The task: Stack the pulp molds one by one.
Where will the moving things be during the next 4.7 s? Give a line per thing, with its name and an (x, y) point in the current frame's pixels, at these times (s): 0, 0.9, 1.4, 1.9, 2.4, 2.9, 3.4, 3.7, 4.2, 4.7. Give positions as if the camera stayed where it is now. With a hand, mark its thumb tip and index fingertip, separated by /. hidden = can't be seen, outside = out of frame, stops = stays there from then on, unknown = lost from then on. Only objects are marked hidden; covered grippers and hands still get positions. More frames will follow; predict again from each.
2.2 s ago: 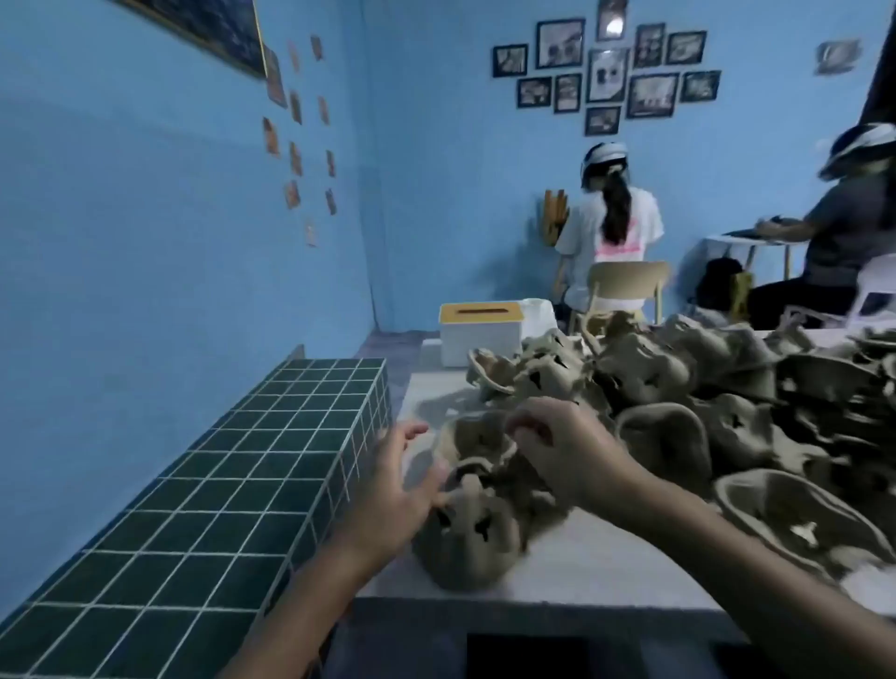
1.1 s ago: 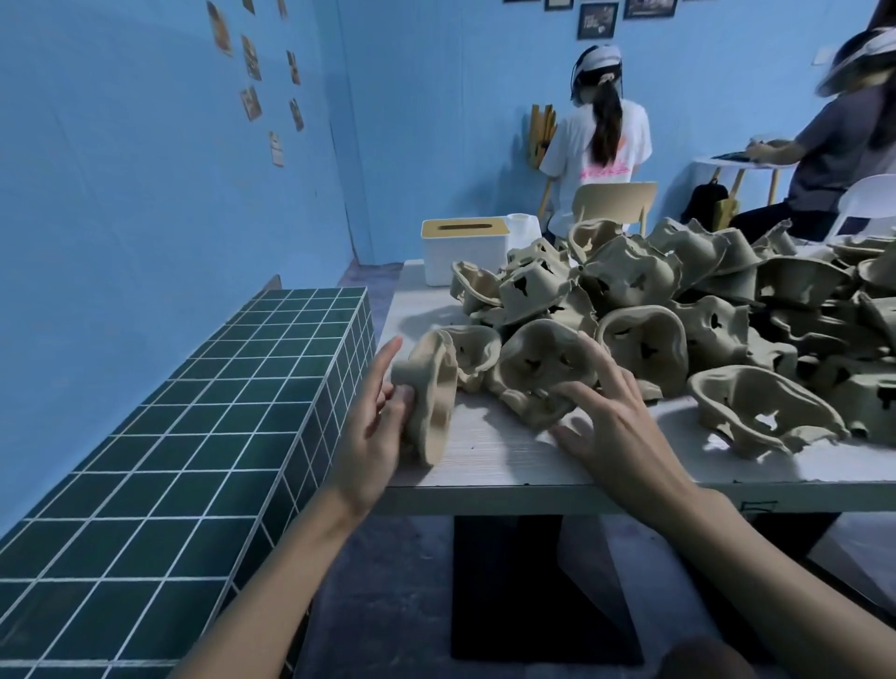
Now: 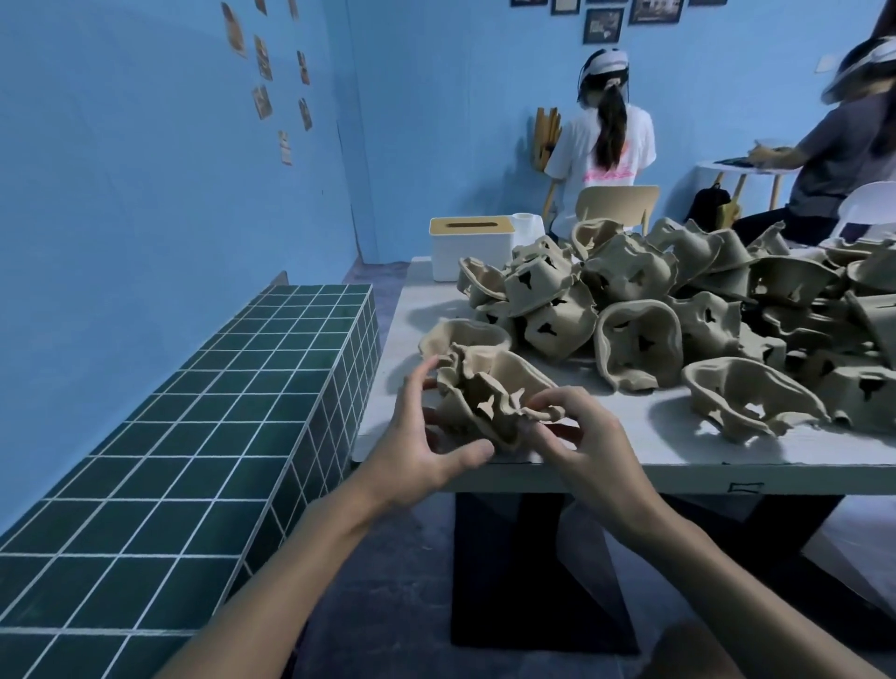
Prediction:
brown pulp mold: (462, 417) (426, 430) (437, 443) (417, 436) (446, 418) (451, 404) (458, 401) stops
brown pulp mold: (501, 389) (447, 397) (448, 417) (423, 408) (449, 392) hidden hidden hidden hidden hidden
brown pulp mold: (465, 339) (465, 339) (465, 339) (461, 345) (489, 324) (459, 352) (461, 374) stops
brown pulp mold: (535, 283) (535, 283) (535, 283) (535, 283) (535, 283) (535, 283) (535, 283) (535, 283) (525, 290) (486, 323)
left hand: (493, 454)/(443, 355) (465, 466)/(397, 348) (432, 460)/(420, 428) (399, 444)/(387, 442) (450, 436)/(429, 403) (482, 411)/(415, 333) (473, 397)/(439, 347) (474, 398)/(438, 350) (470, 400)/(441, 351) (472, 407)/(431, 343)
right hand: (519, 426)/(525, 413) (469, 439)/(471, 413) (490, 389)/(474, 385) (488, 377)/(483, 372) (513, 355)/(509, 348) (501, 386)/(490, 379) (513, 370)/(494, 358) (542, 325)/(544, 289) (535, 320)/(535, 282) (515, 334)/(526, 319)

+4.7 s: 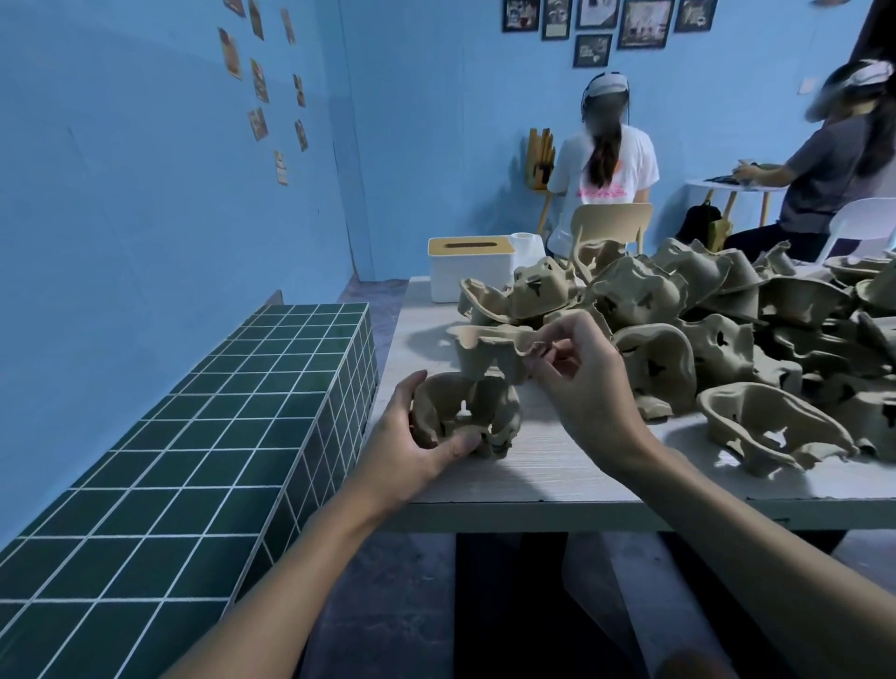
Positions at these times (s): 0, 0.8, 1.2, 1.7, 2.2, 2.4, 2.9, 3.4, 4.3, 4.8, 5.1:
brown pulp mold: (491, 350) (467, 409) (470, 410) (470, 409) (470, 408) (471, 410) hidden hidden hidden hidden hidden
brown pulp mold: (565, 350) (565, 350) (565, 350) (562, 342) (539, 343) (529, 338) (478, 390) (483, 408) (512, 410) stops
brown pulp mold: (654, 368) (654, 368) (654, 368) (654, 368) (654, 368) (654, 368) (654, 368) (654, 368) (638, 376) (589, 388) (581, 384)
left hand: (480, 442)/(433, 371) (468, 432)/(440, 376) (468, 430)/(439, 376) (468, 429)/(441, 375) (470, 431)/(444, 377) (469, 433)/(447, 382) (469, 439)/(414, 360) (470, 435)/(450, 382) stops
right hand: (523, 362)/(535, 347) (559, 394)/(566, 373) (564, 393)/(582, 363) (564, 371)/(559, 355) (550, 366)/(545, 369) (520, 383)/(546, 369) (493, 405)/(500, 392) (587, 402)/(587, 381) (607, 419)/(624, 346) (563, 411)/(587, 349) (579, 428)/(592, 386)

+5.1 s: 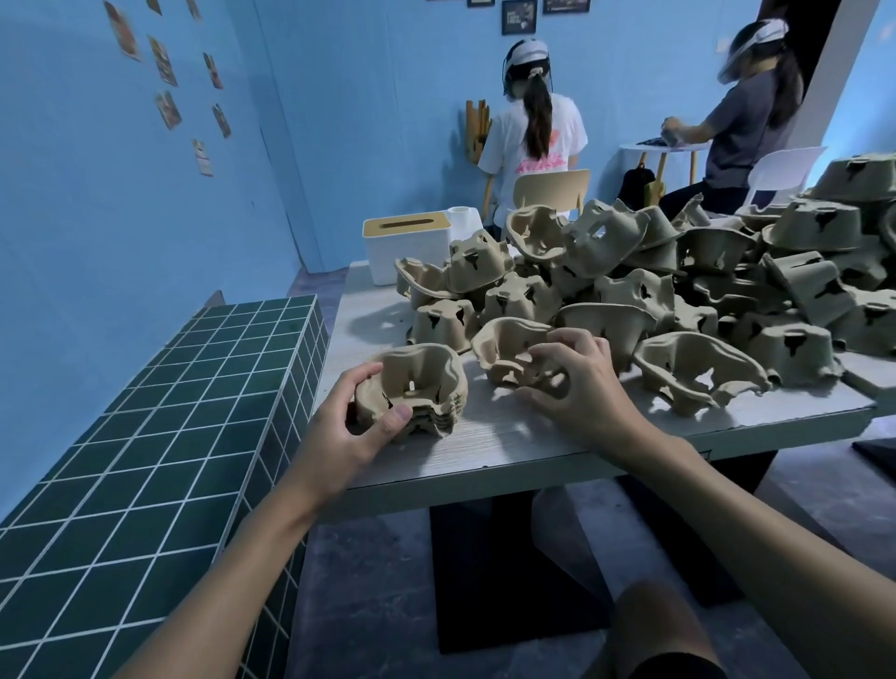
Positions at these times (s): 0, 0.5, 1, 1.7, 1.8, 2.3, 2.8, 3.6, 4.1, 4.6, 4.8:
brown pulp mold: (515, 350) (472, 329) (407, 348) (407, 388) stops
brown pulp mold: (608, 328) (608, 328) (608, 328) (608, 328) (608, 328) (561, 338) (492, 356) (506, 354) (504, 354) (512, 348) (517, 353)
left hand: (407, 411)/(390, 363) (408, 415)/(387, 359) (419, 418)/(361, 344) (403, 408)/(388, 354) (403, 407)/(388, 356) (403, 405)/(387, 358) (402, 405)/(388, 360) stops
right hand: (518, 393)/(528, 350) (511, 348)/(510, 338) (447, 367)/(446, 356) (530, 343)/(530, 314) (546, 334)/(555, 291) (551, 328)/(548, 317) (494, 391)/(497, 361) (525, 365)/(506, 354) (515, 366)/(515, 363) (496, 375)/(499, 358) (528, 368)/(520, 365)

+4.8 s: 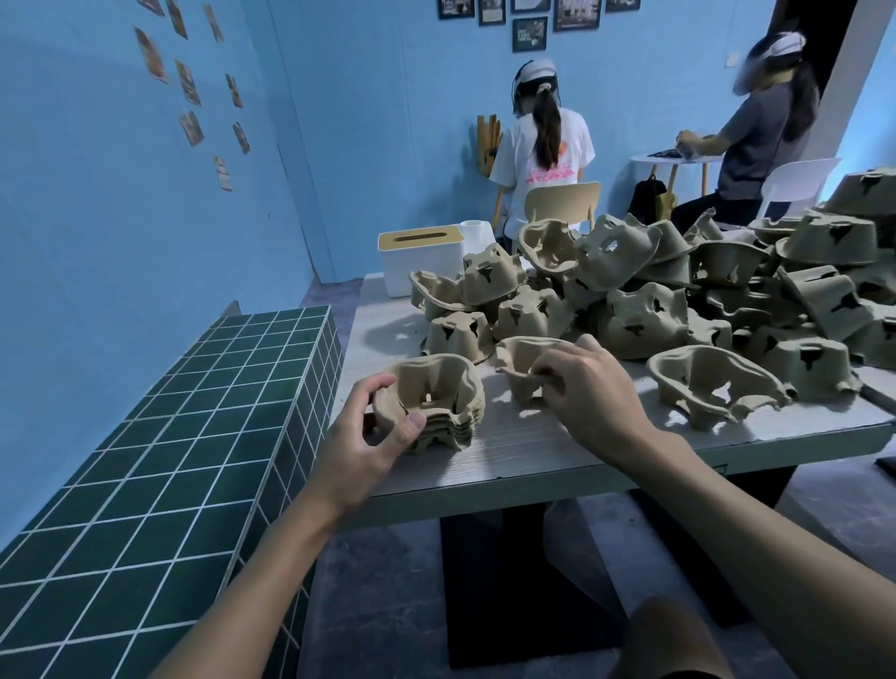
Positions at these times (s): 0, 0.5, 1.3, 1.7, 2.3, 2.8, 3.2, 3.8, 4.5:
brown pulp mold: (434, 431) (434, 430) (434, 429) (413, 414) (413, 418) (419, 423) (420, 425) (425, 424) (428, 423)
brown pulp mold: (535, 367) (445, 325) (415, 390) (391, 373) (387, 372) (395, 386) (413, 387) (415, 387) hidden
brown pulp mold: (458, 336) (458, 336) (458, 336) (451, 334) (464, 343) (493, 343) (496, 360) (525, 327) (422, 361)
left hand: (419, 419)/(402, 377) (424, 417)/(383, 361) (422, 421)/(406, 385) (408, 405)/(379, 372) (404, 407)/(383, 376) (407, 408)/(387, 380) (407, 410)/(388, 382) (413, 412)/(394, 380) (429, 418)/(362, 336)
right hand: (542, 380)/(534, 377) (496, 340)/(491, 337) (495, 372)/(469, 366) (459, 339)/(466, 320) (456, 344)/(473, 328) (498, 348)/(506, 317) (473, 393)/(494, 315) (518, 341)/(558, 309) (429, 388)/(459, 334)

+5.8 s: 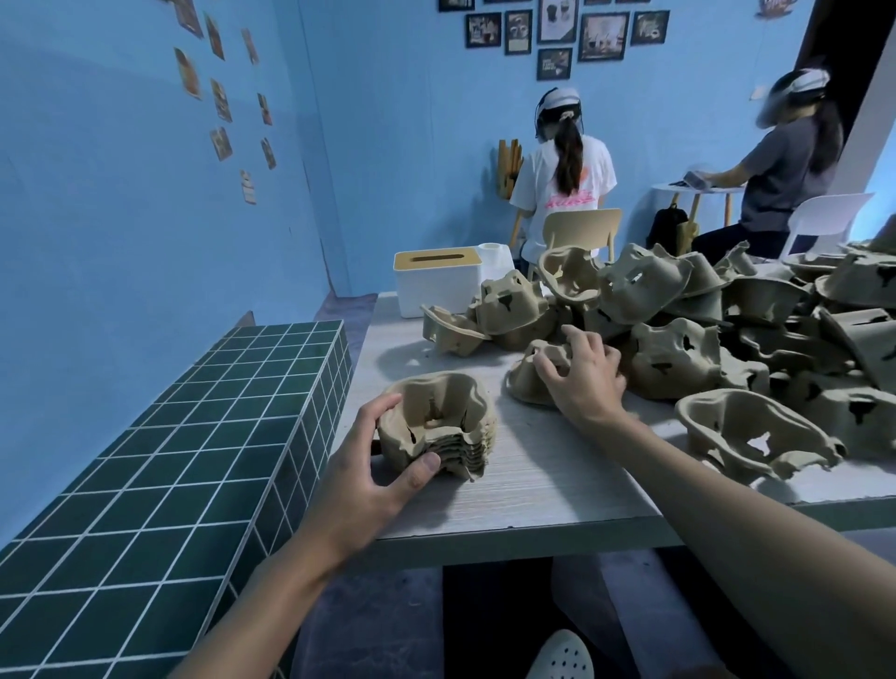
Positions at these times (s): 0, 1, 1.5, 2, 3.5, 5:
brown pulp mold: (441, 455) (441, 458) (440, 456) (430, 459) (415, 436) (425, 446)
brown pulp mold: (543, 374) (531, 382) (517, 356) (421, 395) (410, 396) hidden
brown pulp mold: (452, 329) (452, 329) (452, 329) (452, 329) (457, 341) (420, 402)
brown pulp mold: (508, 302) (508, 302) (508, 302) (508, 302) (508, 302) (491, 311)
left hand: (436, 463)/(408, 392) (435, 462)/(409, 395) (439, 466)/(408, 393) (446, 461)/(369, 374) (410, 424)/(381, 391) (411, 434)/(389, 389)
right hand: (538, 351)/(565, 325) (523, 375)/(550, 327) (539, 352)/(539, 333) (443, 395)/(444, 374) (469, 353)/(479, 365) (515, 344)/(512, 338)

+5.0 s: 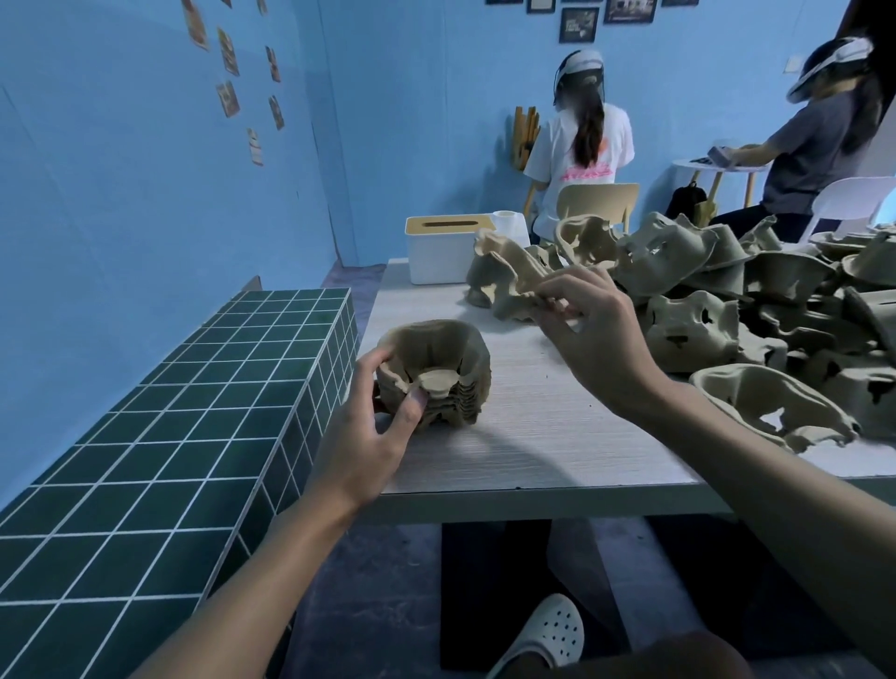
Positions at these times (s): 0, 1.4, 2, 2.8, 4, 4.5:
brown pulp mold: (510, 273) (435, 358) stops
brown pulp mold: hidden (522, 280) (515, 279) (420, 293) (490, 318) (452, 280)
right hand: (532, 308)/(529, 301) (526, 288)/(539, 275) (530, 264)/(548, 274) (429, 290)/(445, 271) (500, 333)/(504, 333) (497, 305)/(493, 298)

